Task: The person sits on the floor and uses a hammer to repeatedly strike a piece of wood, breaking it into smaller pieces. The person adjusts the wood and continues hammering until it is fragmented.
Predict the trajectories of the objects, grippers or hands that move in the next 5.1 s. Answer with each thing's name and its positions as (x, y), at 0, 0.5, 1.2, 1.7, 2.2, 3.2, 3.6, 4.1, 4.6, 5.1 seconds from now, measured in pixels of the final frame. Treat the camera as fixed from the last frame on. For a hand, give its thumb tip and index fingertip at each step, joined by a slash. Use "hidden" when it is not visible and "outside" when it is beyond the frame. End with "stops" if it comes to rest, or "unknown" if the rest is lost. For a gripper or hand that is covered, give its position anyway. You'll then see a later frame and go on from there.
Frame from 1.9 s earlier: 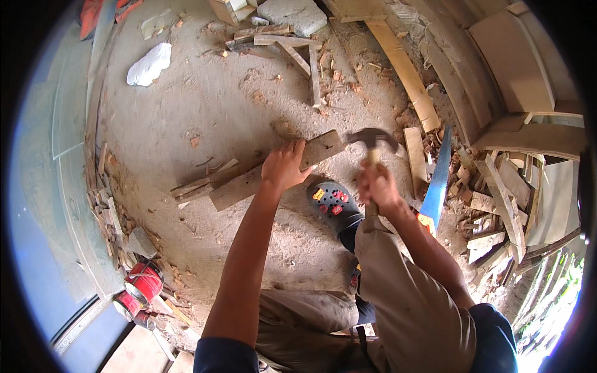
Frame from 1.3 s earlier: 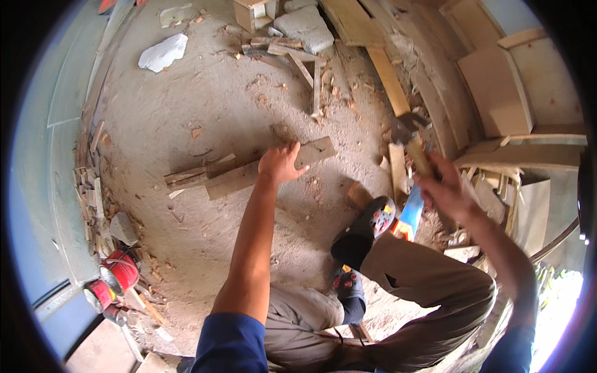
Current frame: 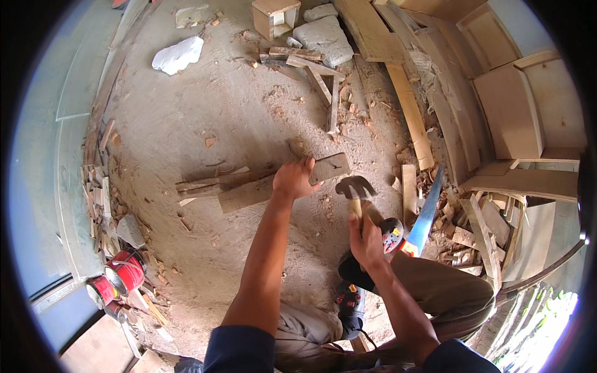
claw hammer with wooden handle: (355, 203) (366, 191) (386, 187) (372, 196) (363, 179) (362, 197) (382, 201) (396, 219) (376, 210) (378, 192)
right hand: (352, 212)/(358, 213) (363, 200)/(366, 209) (376, 196)/(375, 205) (367, 208)/(369, 209) (357, 195)/(365, 194) (356, 206)/(362, 205) (356, 207)/(358, 205) (364, 229)/(362, 216) (355, 218)/(360, 210) (370, 200)/(367, 210)

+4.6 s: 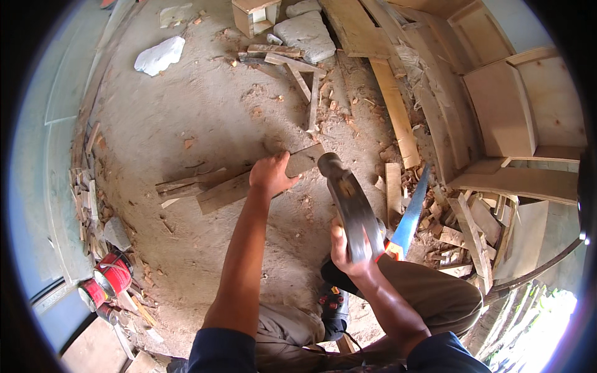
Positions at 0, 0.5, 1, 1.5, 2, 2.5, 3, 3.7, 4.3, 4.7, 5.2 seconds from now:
claw hammer with wooden handle: (353, 216) (358, 196) (372, 147) (369, 213) (355, 193) (377, 215) (367, 202) (367, 182) (369, 190) (357, 196) (340, 198)
wooden plank with a nail: (262, 179) (263, 179) (262, 161) (268, 174) stops
left hand: (297, 177)/(285, 157) (299, 176)/(283, 155) (284, 151)/(274, 141) (300, 178)/(295, 140) (288, 160)/(270, 163) (288, 157)/(272, 170) (291, 155)/(273, 170) (289, 157)/(270, 169) (293, 181)/(281, 155) stops
right hand: (330, 225)/(336, 215) (349, 204)/(347, 214) (369, 159)/(378, 171) (369, 226)/(368, 231) (354, 207)/(354, 213) (355, 216)/(354, 206) (353, 209)/(357, 207) (361, 192)/(361, 192) (361, 203)/(361, 215) (351, 210)/(357, 215) (348, 211)/(353, 205)

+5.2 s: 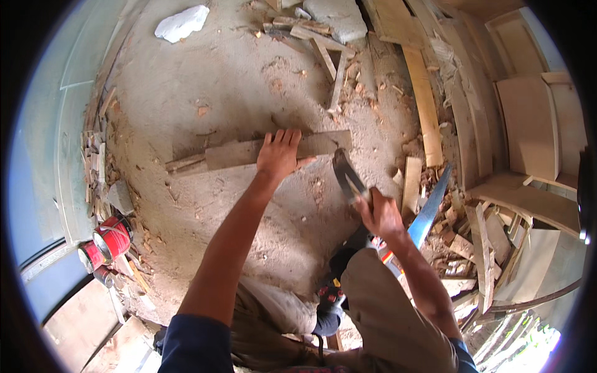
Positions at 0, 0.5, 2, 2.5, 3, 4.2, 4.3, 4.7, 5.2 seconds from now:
claw hammer with wooden handle: (354, 186) (367, 184) (356, 168) (354, 169) (357, 166) (375, 157) (374, 157) (385, 180) (401, 192)
wooden plank with a nail: (279, 150) (279, 152) (279, 151) (280, 144) (281, 144) (278, 143) (279, 145) (279, 143) (317, 192)
left hand: (312, 163)/(297, 133) (312, 160)/(294, 132) (306, 157)/(289, 131) (306, 148)/(290, 125) (305, 148)/(288, 125) (307, 147)/(290, 124) (309, 150)/(290, 125) (310, 150)/(289, 124) (339, 195)/(323, 173)
right hand: (361, 202)/(368, 196) (365, 196)/(377, 194) (355, 185)/(368, 179) (352, 191)/(365, 188) (354, 189)/(366, 182) (364, 170)/(369, 178) (361, 172)/(367, 183) (375, 194)/(374, 208) (391, 202)/(388, 216)

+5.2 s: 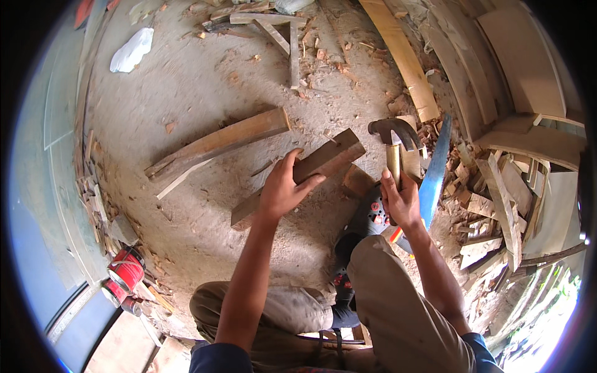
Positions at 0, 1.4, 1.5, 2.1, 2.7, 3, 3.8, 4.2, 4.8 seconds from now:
claw hammer with wooden handle: (394, 157) (345, 235) (345, 235) (385, 202) (366, 214) (369, 215) (378, 208) (380, 202) (359, 217)
wooden plank with a nail: (298, 178) (293, 197) (295, 195) (324, 157) (293, 171) (299, 168) (309, 173) (320, 173) (293, 125)
left hand: (322, 176)/(302, 156) (282, 192)/(289, 192) (282, 191)/(289, 192) (260, 189)/(251, 178) (187, 145)/(208, 153) (192, 150)/(211, 158) (221, 183)/(232, 185) (288, 213)/(282, 199) (290, 193)/(261, 151)
right hand: (384, 171)/(385, 187) (363, 268)/(371, 269) (363, 268)/(369, 269) (394, 247)/(390, 241) (372, 247)/(368, 241) (376, 249)/(372, 242) (385, 236)/(379, 233) (396, 238)/(392, 225) (378, 242)/(381, 229)

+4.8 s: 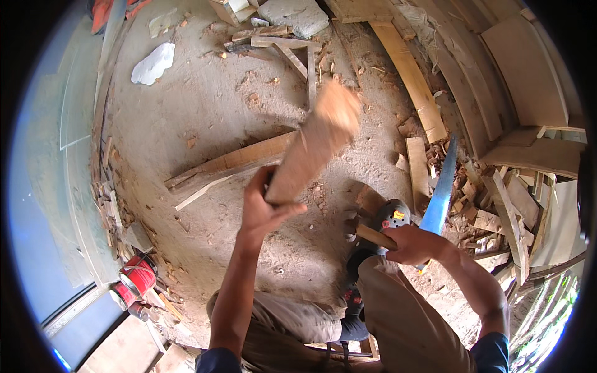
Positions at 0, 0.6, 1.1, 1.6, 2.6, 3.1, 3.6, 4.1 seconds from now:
claw hammer with wooden handle: (370, 234) (399, 187) (387, 180) (386, 173) (398, 192) (394, 202) (374, 215) (375, 211)
wooden plank with a nail: (312, 147) (283, 149) (280, 146) (264, 147) (290, 191) (281, 196) (288, 195) (287, 194)
left hand: (308, 210)/(282, 170) (298, 162)/(275, 132) (294, 157)/(267, 133) (266, 162)/(253, 135) (291, 207)/(274, 181) (313, 195)/(296, 170) (321, 191)/(304, 171) (325, 189)/(302, 169)
right hand: (388, 257)/(391, 246) (389, 211)/(397, 203) (379, 201)/(387, 192) (379, 193)/(381, 197) (388, 212)/(389, 215) (383, 224)/(391, 222) (370, 233)/(377, 215) (370, 229)/(378, 215)

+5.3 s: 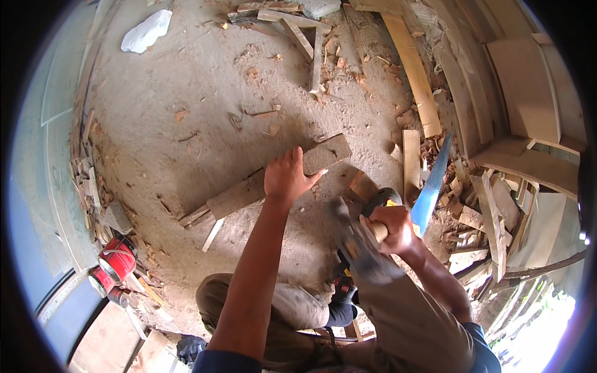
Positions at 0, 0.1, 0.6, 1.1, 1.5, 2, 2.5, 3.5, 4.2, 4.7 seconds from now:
claw hammer with wooden handle: (371, 238) (381, 248) (373, 214) (372, 188) (381, 213) (358, 186) (367, 177) (375, 183) (366, 168) (372, 165)
left hand: (319, 173)/(296, 151) (320, 173)/(296, 152) (322, 172)/(298, 158) (325, 169)/(301, 157) (321, 168)/(296, 157) (320, 164)/(297, 152) (324, 160)/(297, 147) stops
right hand: (365, 229)/(371, 224) (366, 224)/(373, 223) (368, 209)/(376, 206) (373, 198)/(376, 193) (370, 207)/(374, 199) (361, 198)/(366, 185) (370, 194)/(376, 190) (362, 194)/(365, 184) (367, 182)/(375, 176) (368, 176)/(373, 172)

